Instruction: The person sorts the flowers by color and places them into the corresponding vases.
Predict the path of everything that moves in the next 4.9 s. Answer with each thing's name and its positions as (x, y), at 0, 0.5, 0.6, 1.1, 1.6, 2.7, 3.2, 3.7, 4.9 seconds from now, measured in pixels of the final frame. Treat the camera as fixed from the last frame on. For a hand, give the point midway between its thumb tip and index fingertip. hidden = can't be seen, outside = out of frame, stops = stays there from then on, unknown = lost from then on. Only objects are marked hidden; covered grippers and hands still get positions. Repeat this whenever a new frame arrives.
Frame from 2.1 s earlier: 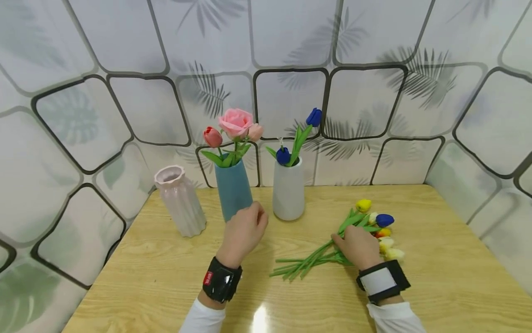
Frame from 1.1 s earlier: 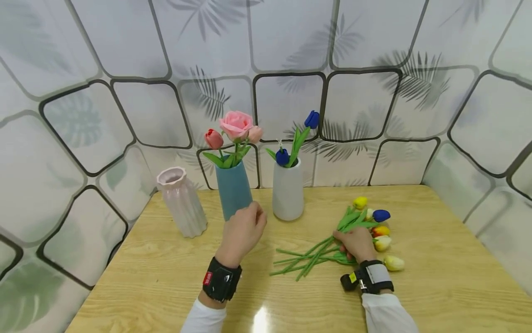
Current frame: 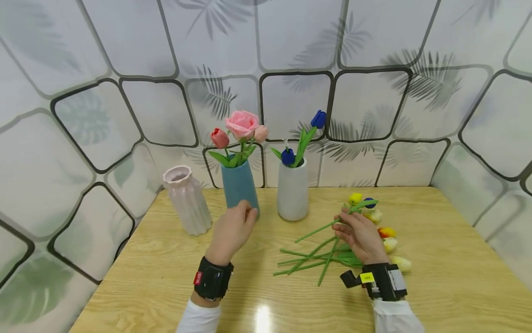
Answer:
blue tulip: (341, 218) (331, 209) (332, 205) (322, 197) (311, 215) (364, 187) (340, 158) (310, 156) (309, 157)
left hand: (254, 212) (232, 217) (222, 215) (161, 200) (182, 206) (269, 209) (287, 205) (286, 205) (278, 213)
right hand: (340, 210) (327, 205) (322, 205) (293, 213) (272, 217) (316, 166) (308, 154) (300, 158) (335, 238)

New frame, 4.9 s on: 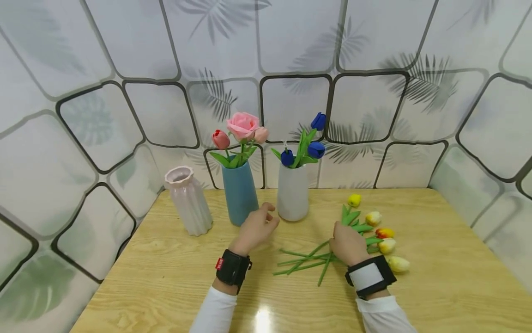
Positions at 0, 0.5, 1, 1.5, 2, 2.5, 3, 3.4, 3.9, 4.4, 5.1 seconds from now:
bright yellow tulip: (344, 221) (342, 229) (337, 231) (320, 221) (318, 220) (320, 210) (292, 201) (247, 196) (207, 187) (203, 182) (200, 165)
left hand: (277, 213) (253, 218) (242, 220) (232, 217) (194, 225) (180, 208) (189, 206) (189, 205) (190, 205) (194, 208) (200, 209)
right hand: (334, 238) (337, 241) (331, 233) (315, 224) (302, 227) (288, 218) (252, 199) (215, 185) (195, 184) (193, 181) (201, 182)

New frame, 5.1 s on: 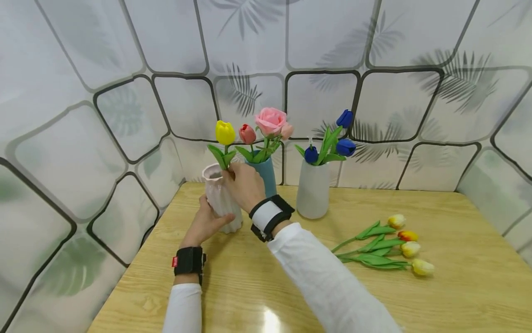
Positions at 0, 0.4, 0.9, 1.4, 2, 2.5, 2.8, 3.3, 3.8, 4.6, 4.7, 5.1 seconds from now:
cream-yellow tulip: (357, 237) (357, 237) (357, 237) (357, 237) (366, 239) (363, 237) (363, 234) (361, 234) (369, 222) (368, 203) (367, 195) (299, 158)
orange-yellow tulip: (364, 249) (364, 249) (364, 249) (364, 249) (364, 249) (391, 236) (371, 245) stops
cream-yellow tulip: (368, 261) (368, 261) (368, 261) (368, 261) (368, 261) (357, 255) (357, 256) (371, 263) stops
left hand: (221, 203) (221, 202) (221, 203) (212, 205) (222, 188) (270, 211) (269, 212) (266, 211) (258, 206) (215, 199) (219, 199) (220, 201)
right hand: (225, 176) (236, 205) (266, 237) (342, 239) (341, 246) (346, 237) (344, 232) (353, 229) (362, 218) (337, 201) (324, 194) (256, 161)

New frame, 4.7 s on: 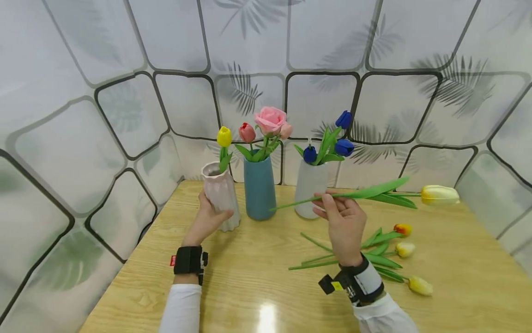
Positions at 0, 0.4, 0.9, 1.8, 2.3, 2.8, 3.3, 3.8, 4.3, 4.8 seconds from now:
cream-yellow tulip: (364, 195) (299, 157) (239, 144) (223, 164) stops
orange-yellow tulip: (368, 243) (368, 243) (368, 243) (368, 243) (368, 243) (368, 243) (368, 243) (361, 240) (362, 226) (362, 217)
left hand: (218, 197) (219, 199) (220, 198) (220, 199) (217, 210) (219, 216) (229, 234) (237, 237) (249, 229) (252, 231)
right hand: (322, 194) (256, 160) (225, 159) (240, 234) (306, 245) (357, 242) (364, 238) (350, 244) (350, 231) (354, 219)

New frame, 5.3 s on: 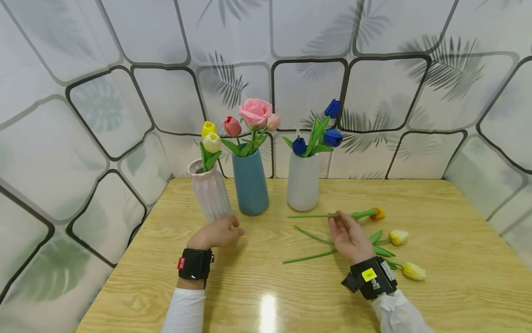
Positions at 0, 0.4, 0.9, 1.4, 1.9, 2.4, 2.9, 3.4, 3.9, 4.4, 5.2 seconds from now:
orange-yellow tulip: (340, 216) (344, 210) (351, 204) (330, 203) (292, 178) (248, 154) (212, 154) (215, 157) (198, 154) (195, 161) (195, 161)
left hand: (241, 228) (217, 230) (199, 208) (207, 206) stops
right hand: (341, 211) (340, 207) (335, 202) (294, 205) (249, 184) (224, 166) (208, 169) (211, 179) (206, 177) (221, 211) (325, 224)

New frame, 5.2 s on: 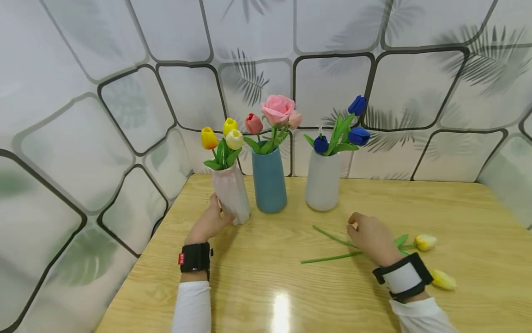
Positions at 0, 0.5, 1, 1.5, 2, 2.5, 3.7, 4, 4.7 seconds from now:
cream-yellow tulip: (361, 253) (361, 253) (361, 253) (357, 247) (352, 235) (357, 236) stops
cream-yellow tulip: (362, 250) (362, 250) (369, 254) (368, 236) (369, 230) (366, 229) (365, 207) (348, 197) (281, 212)
right hand: (345, 225) (368, 239) (350, 248) (348, 229) (356, 222) (354, 221) (322, 205) (308, 199) (253, 184)

